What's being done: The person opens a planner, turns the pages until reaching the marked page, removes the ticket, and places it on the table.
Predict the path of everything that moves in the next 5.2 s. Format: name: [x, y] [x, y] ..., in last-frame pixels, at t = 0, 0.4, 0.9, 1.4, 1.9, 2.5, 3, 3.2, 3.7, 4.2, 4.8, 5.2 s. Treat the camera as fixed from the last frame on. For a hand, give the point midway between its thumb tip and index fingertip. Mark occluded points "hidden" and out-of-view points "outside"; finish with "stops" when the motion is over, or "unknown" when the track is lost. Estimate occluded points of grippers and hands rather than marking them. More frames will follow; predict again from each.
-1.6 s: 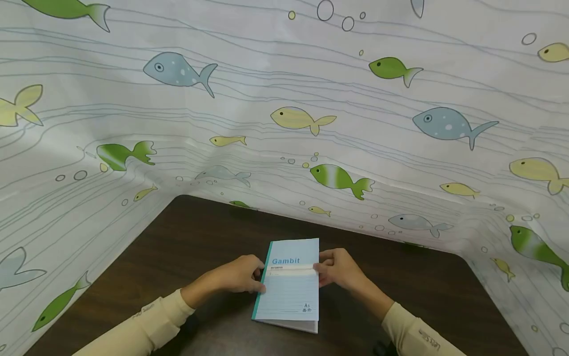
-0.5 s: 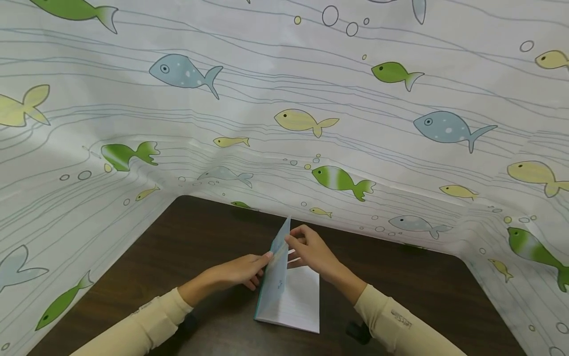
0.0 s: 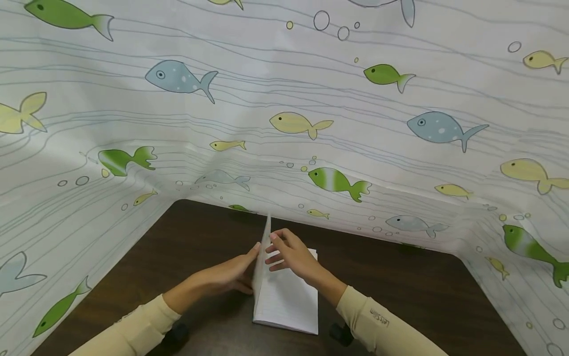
light blue notebook with lined pages: [284, 287] [282, 286] [270, 281] [263, 281] [261, 281] [261, 281] [267, 273] stops
left hand: [258, 253] [255, 246] [235, 252] [217, 261] [206, 278] [204, 282] [211, 274] stops
right hand: [264, 239] [258, 257] [272, 272] [287, 270] [293, 270] [301, 266] [305, 260] [306, 260] [305, 261] [303, 257] [311, 249] [312, 256]

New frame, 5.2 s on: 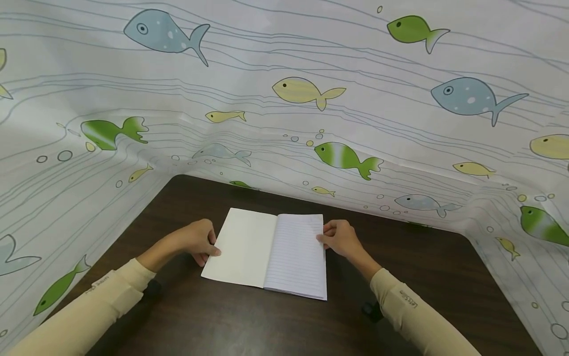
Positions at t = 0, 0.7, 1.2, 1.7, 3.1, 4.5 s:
right hand: [316, 238] [314, 226] [305, 216] [290, 207] [252, 210] [229, 218]

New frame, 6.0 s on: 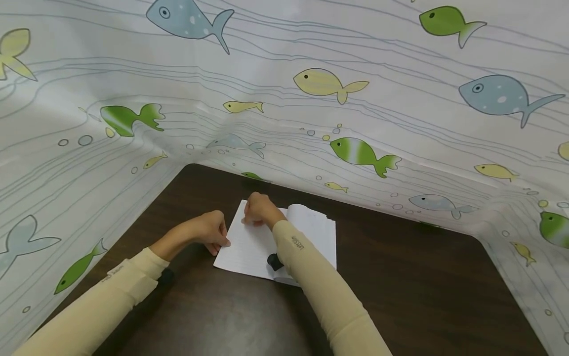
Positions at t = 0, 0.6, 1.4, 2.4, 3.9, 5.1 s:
right hand: [239, 221] [239, 219] [271, 205] [316, 208] [318, 222] [320, 222]

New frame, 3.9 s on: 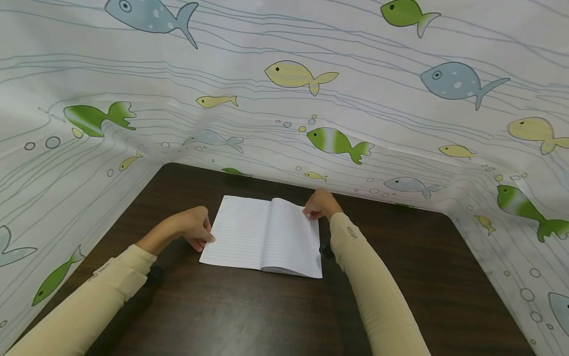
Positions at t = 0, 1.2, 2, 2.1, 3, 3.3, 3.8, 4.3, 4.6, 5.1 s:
right hand: [300, 213] [301, 212] [304, 203] [304, 201] [281, 190] [266, 187] [246, 188] [235, 193] [229, 196] [226, 200]

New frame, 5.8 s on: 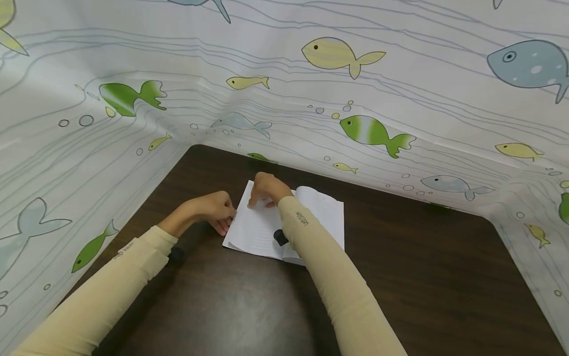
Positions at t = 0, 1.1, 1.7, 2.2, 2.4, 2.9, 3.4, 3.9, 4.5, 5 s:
right hand: [246, 202] [246, 199] [248, 202] [283, 186] [297, 184] [316, 190] [320, 200] [323, 199] [328, 205] [335, 208]

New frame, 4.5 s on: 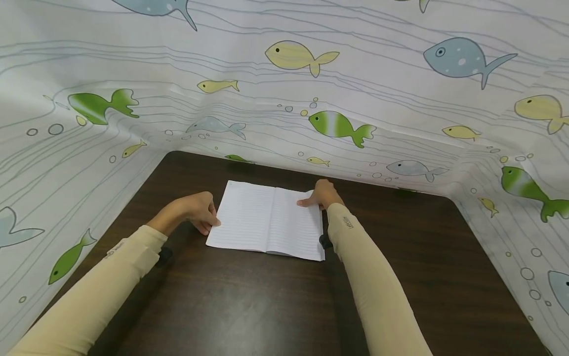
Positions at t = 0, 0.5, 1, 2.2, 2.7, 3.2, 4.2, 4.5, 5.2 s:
right hand: [305, 199] [312, 202] [313, 204] [316, 193] [313, 185] [307, 177] [287, 164] [278, 162] [260, 164]

